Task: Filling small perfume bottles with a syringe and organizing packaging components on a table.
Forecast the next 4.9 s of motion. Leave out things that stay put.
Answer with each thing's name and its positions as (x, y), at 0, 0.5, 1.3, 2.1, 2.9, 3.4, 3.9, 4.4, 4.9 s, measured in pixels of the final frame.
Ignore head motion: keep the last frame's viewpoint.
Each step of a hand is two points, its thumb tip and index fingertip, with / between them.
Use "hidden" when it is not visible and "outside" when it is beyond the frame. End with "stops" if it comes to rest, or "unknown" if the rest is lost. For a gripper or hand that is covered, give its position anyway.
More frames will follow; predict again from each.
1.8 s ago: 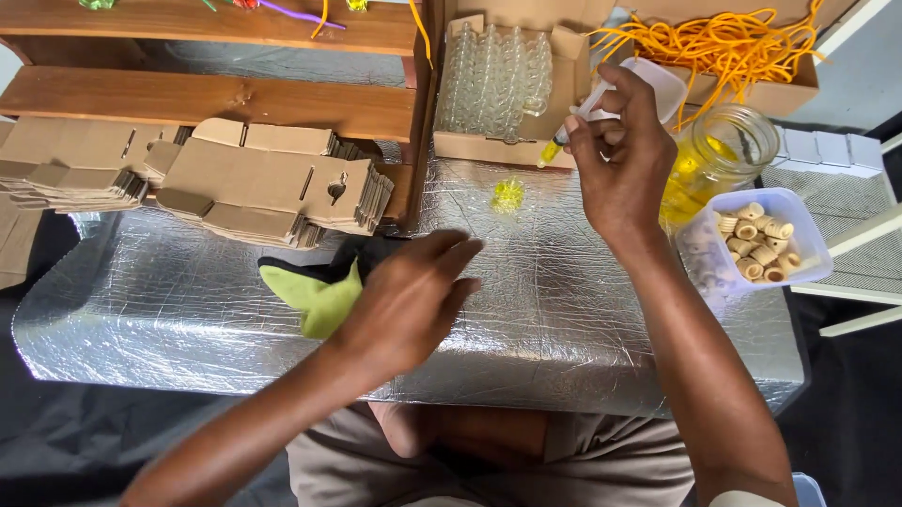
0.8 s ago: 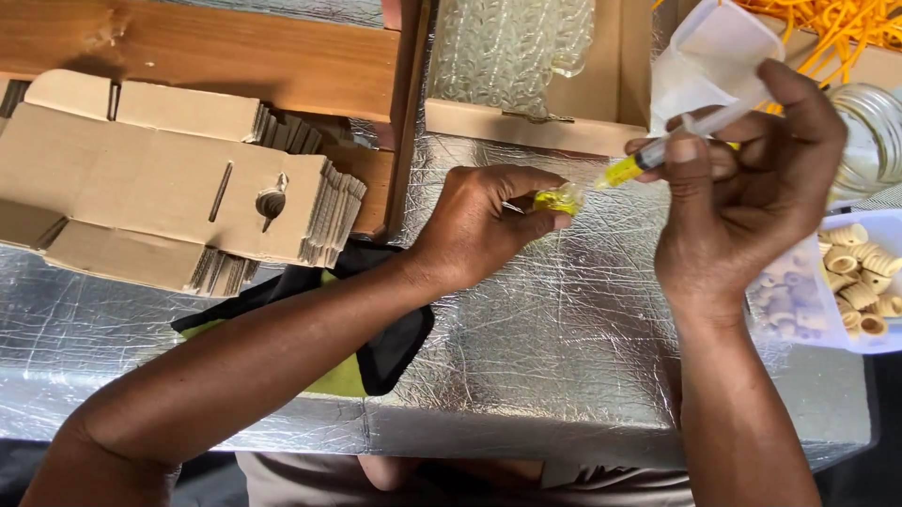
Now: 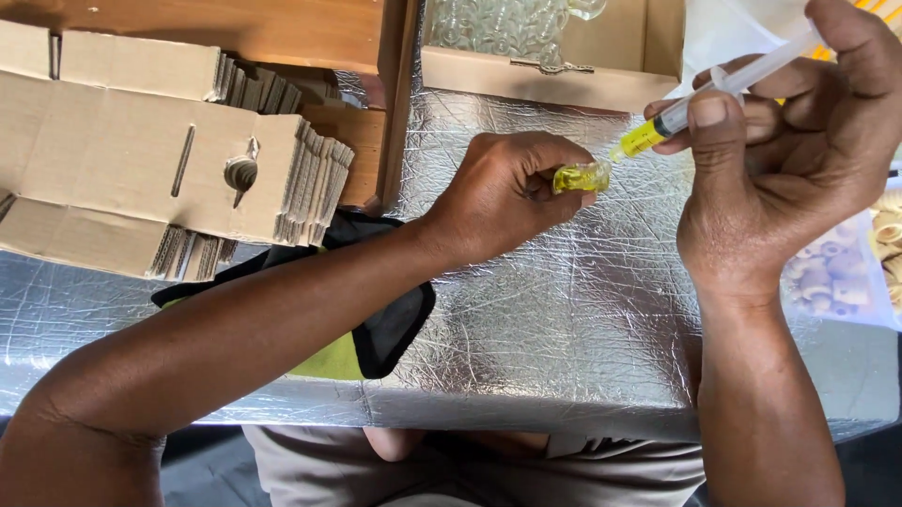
clear plastic syringe: (700, 101) (696, 106) (683, 108) (675, 109) stops
left hand: (593, 200)/(598, 168) (585, 190)/(580, 151) (584, 200)/(587, 165) stops
right hand: (714, 84)/(819, 15) (712, 86)/(831, 23) (688, 94)/(791, 29) (670, 106)/(782, 29) (663, 107)/(771, 29) stops

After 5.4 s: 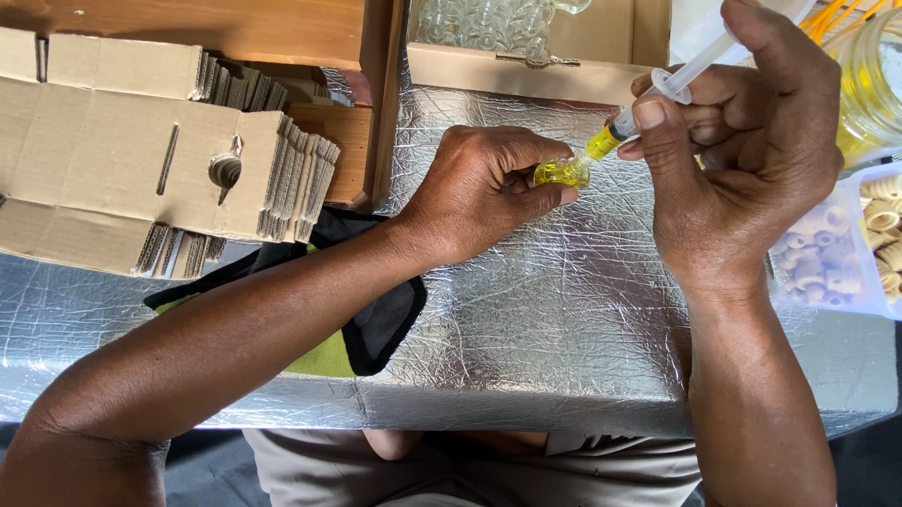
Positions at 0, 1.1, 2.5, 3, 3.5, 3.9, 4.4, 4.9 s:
right hand: (651, 91)/(741, 20) (653, 89)/(736, 23) (653, 88)/(732, 30) (655, 92)/(733, 32) (654, 89)/(727, 32) (653, 88)/(729, 29) (653, 84)/(722, 33) (654, 91)/(719, 33)

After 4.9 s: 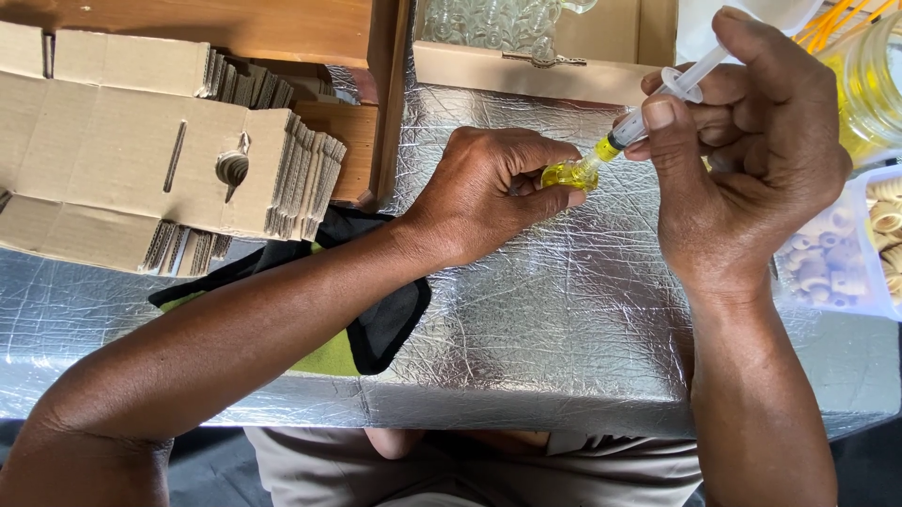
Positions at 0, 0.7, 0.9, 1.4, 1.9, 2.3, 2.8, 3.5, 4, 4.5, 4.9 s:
clear plastic syringe: (658, 101) (655, 104) (655, 104) (655, 106) (654, 106) (653, 107) (653, 108) (652, 109) (650, 110) (650, 110) (644, 119)
right hand: (663, 91)/(729, 33) (662, 86)/(722, 41) (662, 88)/(724, 37) (664, 87)/(722, 41) (660, 91)/(720, 42) (662, 90)/(717, 45) (662, 90)/(720, 44) (664, 91)/(718, 41) (666, 94)/(716, 48) (665, 93)/(714, 49) (666, 91)/(705, 57)

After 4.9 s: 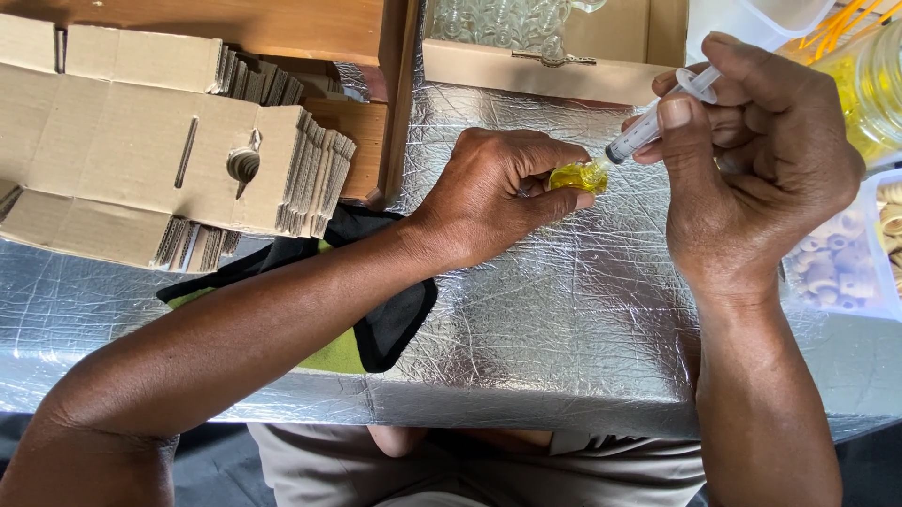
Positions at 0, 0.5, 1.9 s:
clear plastic syringe: (655, 120) (662, 117) outside
small glass perfume bottle with yellow liquid: (578, 177) (580, 175) (567, 160)
left hand: (594, 199)/(594, 164) (591, 196)/(594, 156) (581, 180)/(579, 168)
right hand: (678, 92)/(718, 58) (681, 101)/(729, 58) outside

